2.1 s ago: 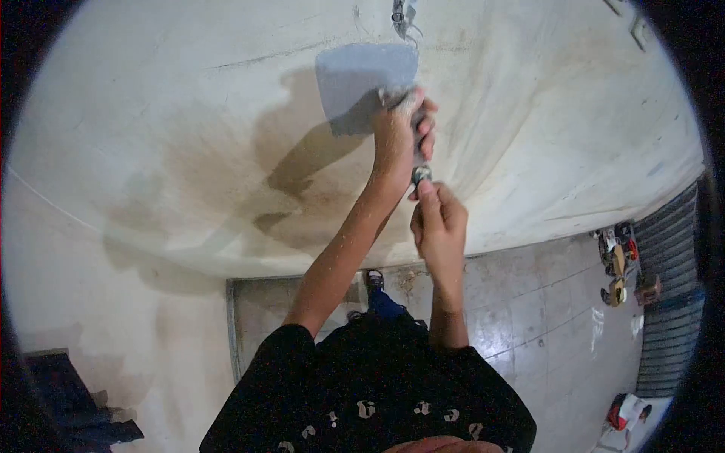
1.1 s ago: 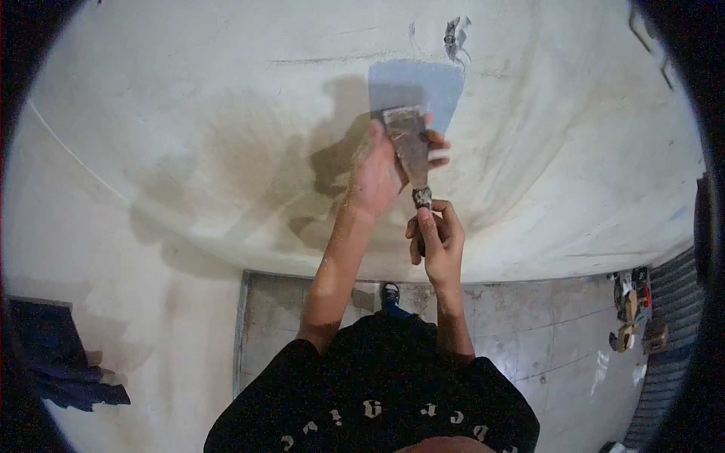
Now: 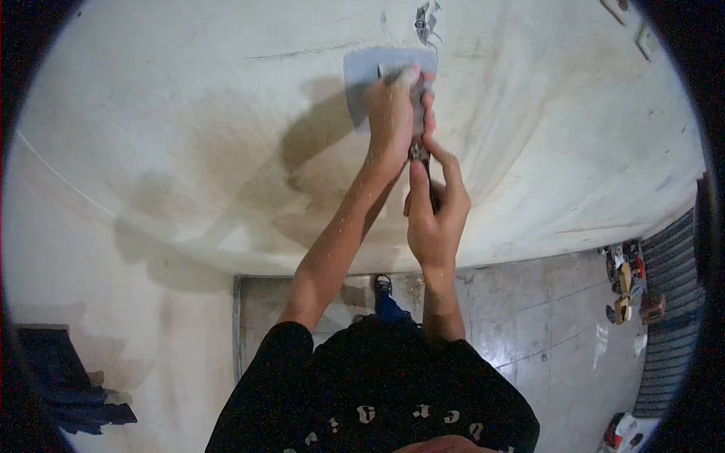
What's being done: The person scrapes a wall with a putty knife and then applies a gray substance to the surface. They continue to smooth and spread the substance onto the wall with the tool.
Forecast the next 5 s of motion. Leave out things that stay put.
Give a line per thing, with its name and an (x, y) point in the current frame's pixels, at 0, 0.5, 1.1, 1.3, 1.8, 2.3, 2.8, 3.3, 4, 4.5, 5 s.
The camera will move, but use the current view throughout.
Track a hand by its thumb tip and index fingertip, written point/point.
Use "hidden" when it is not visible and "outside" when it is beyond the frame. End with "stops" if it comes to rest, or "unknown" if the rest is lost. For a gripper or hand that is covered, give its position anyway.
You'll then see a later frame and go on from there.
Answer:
metal putty knife with dark handle: (418, 136) (423, 125) (435, 146) (439, 150) (448, 131) (438, 149) (451, 122) (444, 141) (441, 155) (439, 164) (438, 163)
left hand: (414, 65)/(430, 81) (422, 52)/(437, 71) (437, 76)/(449, 92) (437, 84)/(448, 97) (440, 67)/(451, 82) (437, 79)/(448, 93) (446, 50)/(455, 69) (439, 69)/(448, 88) (435, 89)/(444, 105) (434, 95)/(441, 111) (431, 95)/(440, 111)
right hand: (418, 165)/(423, 142) (421, 155)/(427, 135) (437, 169)/(442, 149) (439, 175)/(443, 155) (446, 162)/(449, 144) (441, 169)/(444, 149) (456, 152)/(457, 133) (449, 164)/(451, 144) (442, 179)/(443, 160) (441, 184)/(444, 165) (439, 189)/(442, 167)

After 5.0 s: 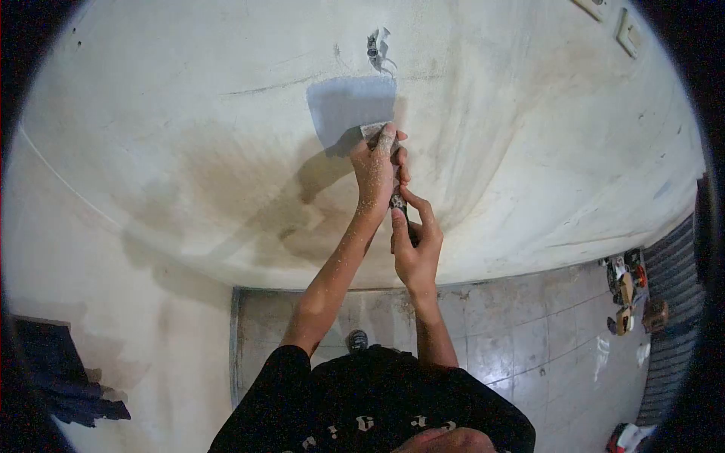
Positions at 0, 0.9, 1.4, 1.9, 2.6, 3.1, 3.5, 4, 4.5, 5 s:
metal putty knife with dark handle: (397, 189) (398, 175) (398, 179) (397, 183) (403, 168) (403, 166) (407, 156) (407, 153) (427, 329) (452, 379)
left hand: (391, 124)/(400, 138) (395, 109)/(404, 123) (393, 108)/(403, 123) (395, 113)/(405, 129) (396, 104)/(407, 119) (399, 96)/(410, 110) (399, 91)/(410, 106) (400, 81)/(412, 96) (337, 328)/(332, 328) (293, 407)/(290, 411)
right hand: (397, 214)/(402, 193) (395, 202)/(401, 183) (396, 201)/(402, 183) (398, 203)/(403, 184) (401, 198)/(405, 180) (402, 194)/(407, 176) (405, 188)/(410, 168) (406, 177)/(411, 157) (427, 344)/(432, 343) (449, 382)/(451, 384)

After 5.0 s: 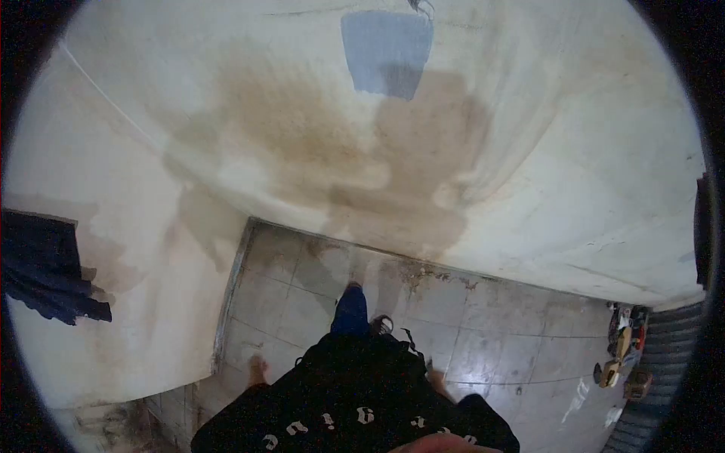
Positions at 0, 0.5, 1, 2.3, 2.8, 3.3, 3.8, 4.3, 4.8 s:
metal putty knife with dark handle: (429, 364) (374, 201) (383, 185) (387, 179) (390, 175) (390, 173) (405, 147) (400, 165) (401, 168)
left hand: (268, 342)/(265, 346) (370, 163)/(384, 169) (398, 134)/(410, 146) (405, 129)/(410, 145) (409, 119)/(413, 136) (411, 116)/(415, 133) (422, 86)/(427, 105) (419, 102)/(423, 120) (417, 109)/(421, 128)
right hand: (425, 366)/(427, 368) (372, 221)/(381, 207) (375, 205)/(390, 189) (381, 202)/(394, 188) (381, 197)/(394, 184) (384, 191)/(398, 177) (394, 172)/(409, 158) (394, 184)/(408, 168) (394, 190)/(408, 175)

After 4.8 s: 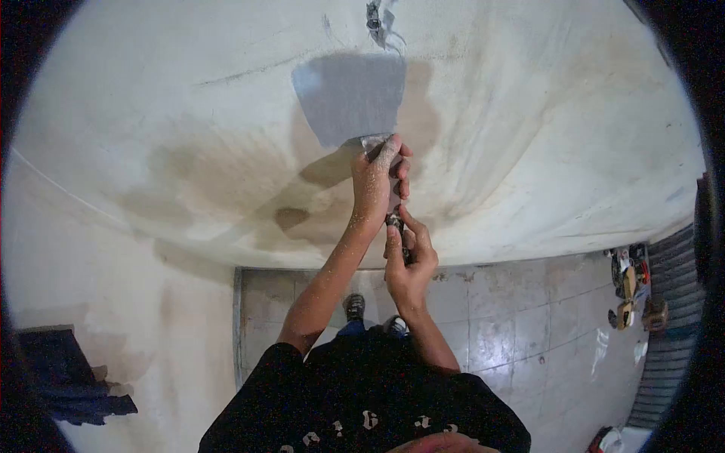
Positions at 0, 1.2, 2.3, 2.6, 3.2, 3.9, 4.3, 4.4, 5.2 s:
metal putty knife with dark handle: (394, 205) (392, 188) (394, 192) (395, 195) (399, 175) (410, 145) (324, 281) (312, 299) (329, 366)
left hand: (399, 136)/(406, 155) (400, 117)/(406, 141) (402, 110)/(410, 133) (403, 118)/(410, 141) (404, 96)/(411, 121) (414, 68)/(423, 93) (315, 232)/(319, 240) (304, 261)/(307, 269) (323, 347)/(323, 350)
right hand: (392, 230)/(402, 208) (389, 212)/(400, 192) (393, 211)/(403, 193) (394, 215)/(406, 194) (396, 205)/(406, 184) (404, 180)/(415, 157) (485, 417)/(471, 405) (508, 439)/(491, 437) outside

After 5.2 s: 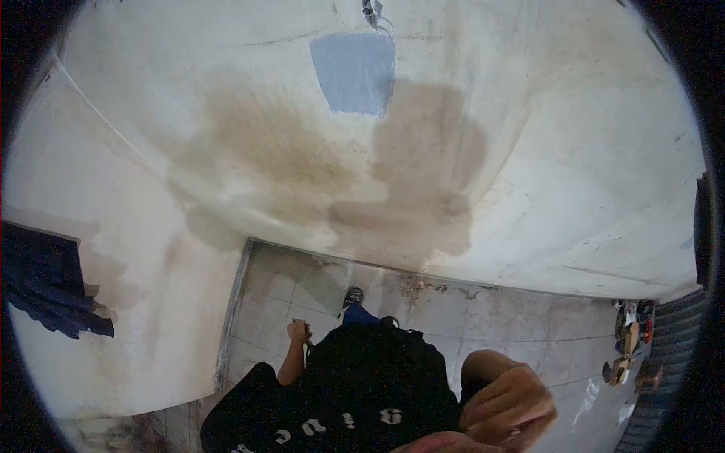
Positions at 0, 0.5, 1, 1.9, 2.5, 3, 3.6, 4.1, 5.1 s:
metal putty knife with dark handle: (307, 342) (315, 341) (321, 346) (318, 337) (360, 190) (368, 165) (370, 138) (380, 171) (362, 181)
left hand: (306, 322)/(305, 325) (321, 331)/(317, 329) (319, 327)/(324, 332) (321, 311)/(321, 316) (366, 138)/(373, 153) (378, 110)/(385, 128) (381, 78)/(391, 99) (386, 125)/(394, 146) (369, 128)/(383, 150)
right hand: outside (582, 436)/(574, 430) outside/(570, 442) outside (352, 233)/(372, 203) (363, 192)/(373, 175) (363, 171)/(374, 152) (376, 197)/(387, 183) (357, 204)/(371, 187)

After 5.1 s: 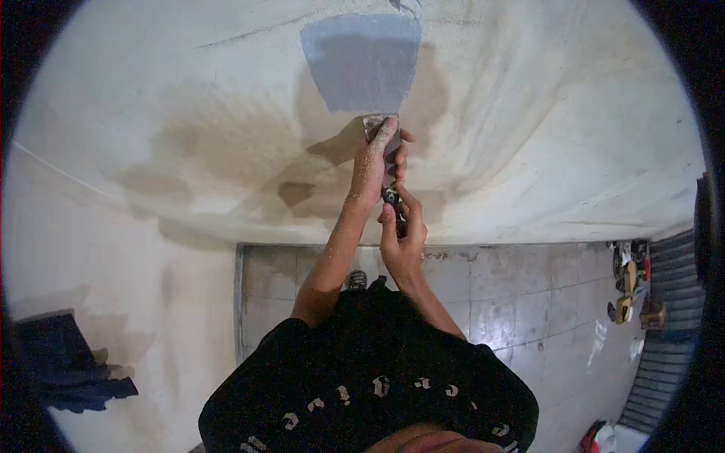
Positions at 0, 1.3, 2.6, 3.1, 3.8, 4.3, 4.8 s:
metal putty knife with dark handle: (390, 181) (390, 179) (392, 179) (397, 164) (397, 168) (432, 302) (453, 323)
left hand: (393, 119)/(408, 142) (403, 115)/(409, 142) (407, 109)/(410, 138) (409, 97)/(411, 124) (407, 99)/(412, 127) (331, 294)/(326, 298) (324, 360)/(322, 362)
right hand: (387, 207)/(398, 185) (382, 202)/(395, 185) (388, 194)/(401, 178) (390, 191)/(402, 176) (392, 193)/(402, 176) (430, 311)/(433, 309) (442, 329)/(448, 330)

